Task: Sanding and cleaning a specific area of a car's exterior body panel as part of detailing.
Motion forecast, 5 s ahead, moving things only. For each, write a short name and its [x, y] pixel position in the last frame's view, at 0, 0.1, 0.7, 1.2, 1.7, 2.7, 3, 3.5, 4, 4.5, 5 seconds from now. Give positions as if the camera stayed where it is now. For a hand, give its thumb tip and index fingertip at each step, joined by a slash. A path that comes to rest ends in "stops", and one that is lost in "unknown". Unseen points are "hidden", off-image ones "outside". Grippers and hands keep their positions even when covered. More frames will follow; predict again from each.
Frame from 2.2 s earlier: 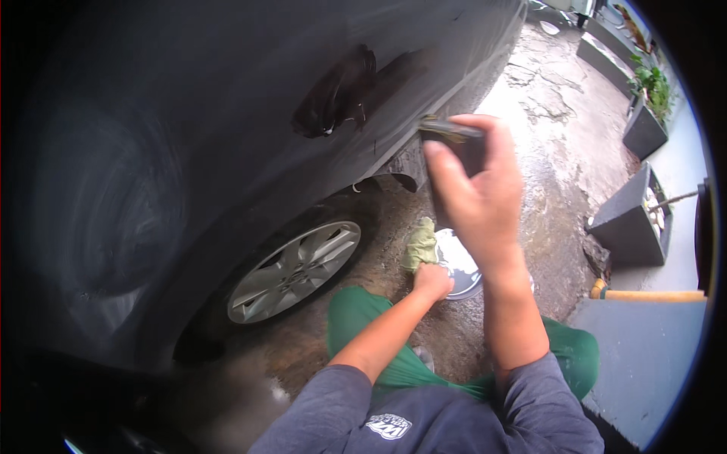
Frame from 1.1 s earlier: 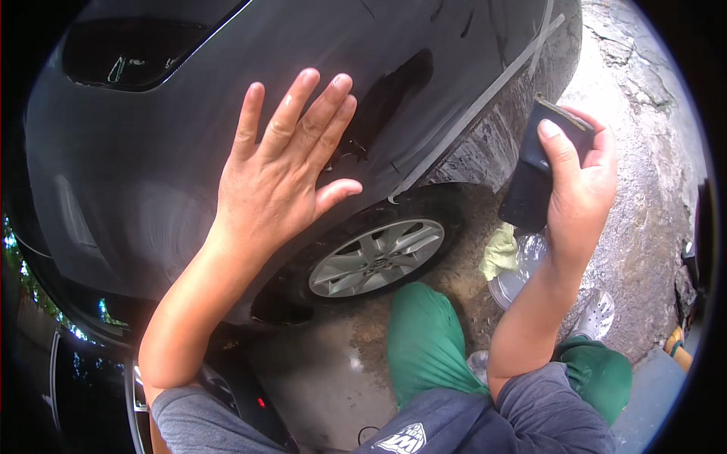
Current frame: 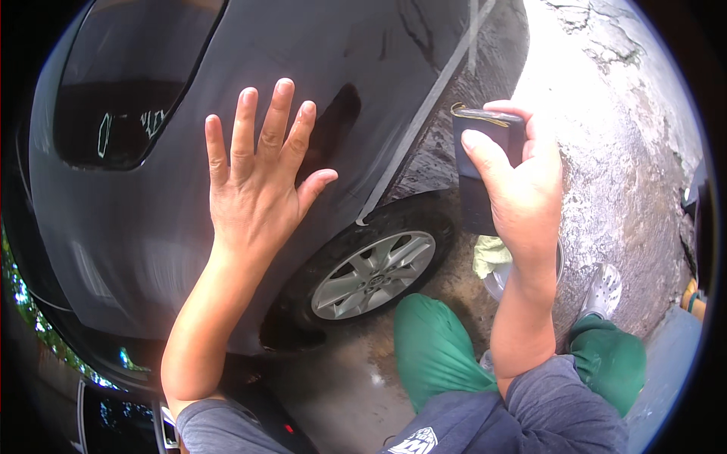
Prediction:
black rectangular sanding block: [483, 173] [506, 156] [594, 84] [610, 50] [598, 36] [583, 107] [549, 137] [517, 162] [518, 184] [506, 215] [510, 242]
folded dark sandpaper with yellow edge: [488, 132] [494, 126] [531, 87] [548, 69] [562, 65] [562, 97] [544, 110] [533, 131] [535, 162] [508, 191] [503, 227]
left hand: [337, 170]/[315, 102] [343, 163]/[320, 91] [382, 119]/[354, 36] [414, 77]/outside [458, 9]/outside unknown
right hand: [472, 135]/[488, 113] [480, 128]/[497, 107] [522, 83]/[538, 76] [539, 64]/[554, 59] [560, 52]/[567, 51] [563, 80]/[569, 77] [546, 96]/[554, 91] [533, 120]/[537, 118] [533, 150]/[540, 154] [505, 187]/[511, 184] [503, 243]/[508, 238]

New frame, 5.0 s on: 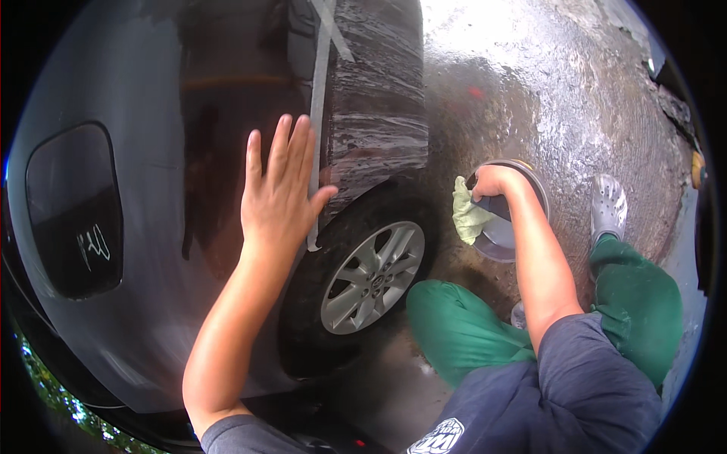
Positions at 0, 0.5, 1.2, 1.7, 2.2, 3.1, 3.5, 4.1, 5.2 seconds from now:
black rectangular sanding block: [482, 197] [486, 203] [498, 211] [501, 209] [506, 205] stops
folded dark sandpaper with yellow edge: [474, 183] [478, 187] [484, 191] [481, 178] [477, 159] [463, 94] [304, 67] [297, 49] [294, 57]
left hand: [333, 190]/[309, 129] [330, 119]/[312, 74] [363, 72]/[331, 37] [518, 239]/[514, 237] [476, 186]/[472, 176] [460, 188]/[441, 177] [482, 207]/[458, 189] [478, 205]/[453, 188] [474, 205]/[449, 188]
right hand: [480, 200]/[484, 191] [486, 199]/[492, 186] [486, 204]/[485, 191] [488, 185]/[488, 187] [481, 143]/[482, 142] [445, 109]/[447, 110] [310, 85]/[320, 56] [291, 76]/[321, 42] [295, 72]/[315, 41]

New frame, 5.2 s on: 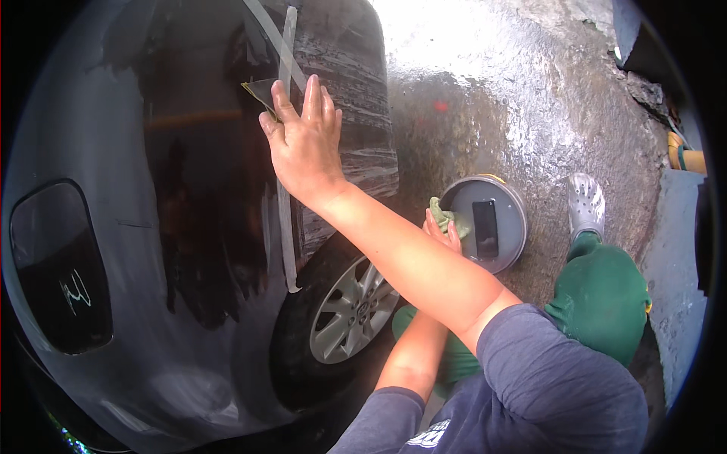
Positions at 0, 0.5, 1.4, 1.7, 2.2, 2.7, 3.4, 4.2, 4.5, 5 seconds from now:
folded dark sandpaper with yellow edge: [262, 94] [263, 60] [237, 29] [256, 30] [228, 1] [222, 0] outside outside [263, 41] [409, 134]
left hand: [454, 221]/[428, 208] [475, 251]/[472, 234] [456, 232]/[438, 224] [463, 230]/[443, 222] [456, 229]/[435, 216] [456, 231]/[434, 220] [457, 230]/[434, 219] [455, 227]/[433, 215] [458, 228]/[435, 213] [422, 193]/[425, 175]
right hand: [264, 110]/[283, 75] [266, 86]/[279, 50] [247, 47]/[248, 14] [267, 50]/[266, 18] [240, 14]/outside [237, 12]/outside outside [239, 8]/outside [277, 62]/[270, 34] [411, 144]/[403, 117]

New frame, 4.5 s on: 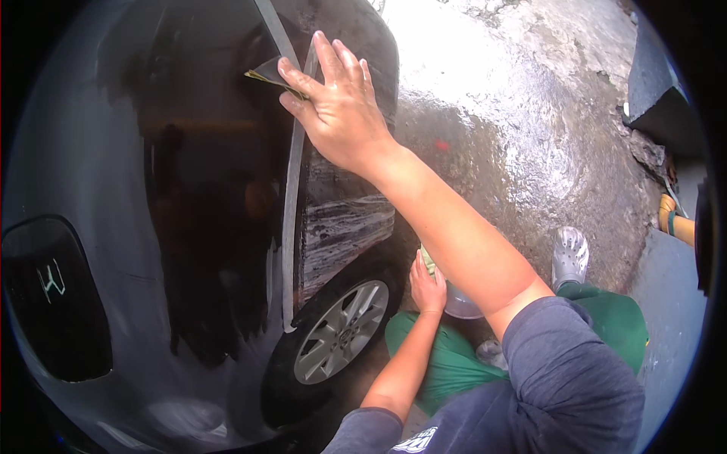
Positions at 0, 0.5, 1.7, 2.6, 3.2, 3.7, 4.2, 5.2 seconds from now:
folded dark sandpaper with yellow edge: [273, 75] [408, 188] [354, 317] [269, 308] [262, 286] [264, 282] [261, 237] [258, 219]
left hand: [440, 268]/[419, 252] [412, 242]/[415, 220] [358, 312]/[349, 311] [274, 289]/[267, 296] [270, 267]/[259, 276] [271, 261]/[262, 270] [270, 229]/[257, 238] [269, 204]/[257, 211]
right hand: [285, 103]/[280, 67] [409, 199]/[404, 170] [426, 226]/[447, 219] [425, 229]/[437, 224] [425, 232]/[439, 230] stops

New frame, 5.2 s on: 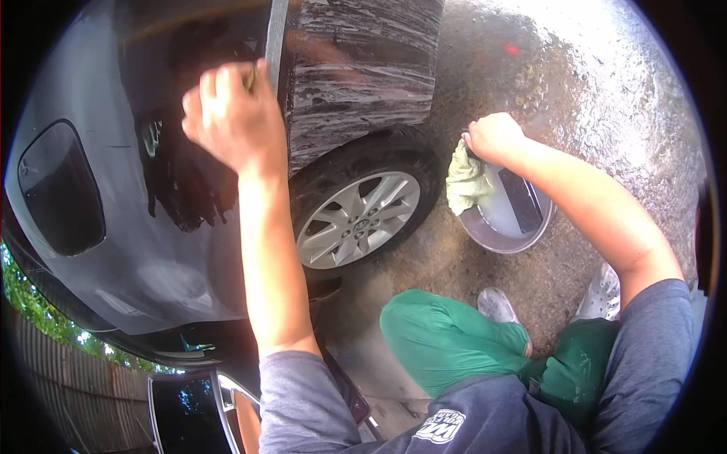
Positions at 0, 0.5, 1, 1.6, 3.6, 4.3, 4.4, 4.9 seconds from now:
folded dark sandpaper with yellow edge: [251, 79] [256, 19] [266, 14] outside hidden hidden hidden hidden
left hand: [265, 64]/[250, 72] [268, 19]/[250, 27] [276, 8]/[256, 13] outside [453, 232]/[442, 228] [448, 197]/[451, 181] [411, 191]/[423, 174] [431, 247]/[432, 226]
right hand: [468, 139]/[484, 142] [466, 138]/[482, 142] [467, 139]/[483, 143] [465, 140]/[481, 144] outside [310, 178]/[266, 147] [333, 212]/[294, 194] [475, 191]/[469, 180]

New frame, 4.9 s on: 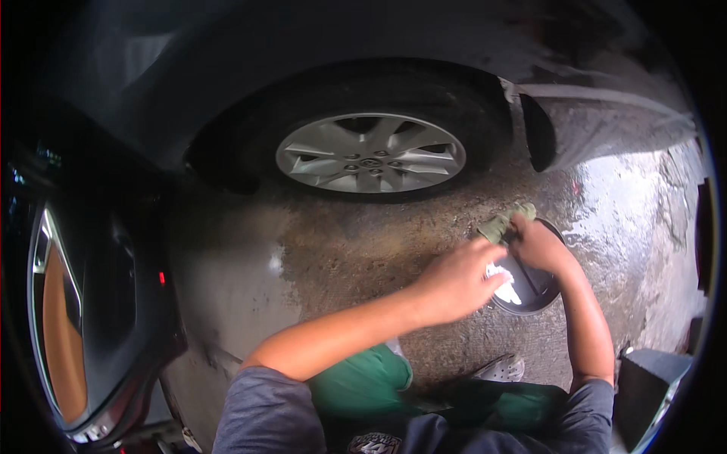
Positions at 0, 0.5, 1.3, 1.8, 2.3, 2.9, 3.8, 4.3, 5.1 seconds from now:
folded dark sandpaper with yellow edge: hidden hidden hidden [536, 15] [553, 11] [597, 30] [549, 7] outside hidden
left hand: [507, 273]/[500, 251] [494, 349]/[497, 328] [477, 326]/[478, 307] [479, 324]/[480, 306] [473, 323]/[473, 307] [471, 324]/[471, 307] [476, 326]/[478, 306] [483, 333]/[485, 314] [496, 332]/[500, 322]
right hand: [516, 246]/[513, 234] [522, 272]/[519, 271] [505, 22]/[490, 7] [521, 44]/[500, 38] [556, 50]/[532, 37] [581, 63]/[568, 52] [537, 57]/[529, 31] [488, 18]/[481, 2] outside

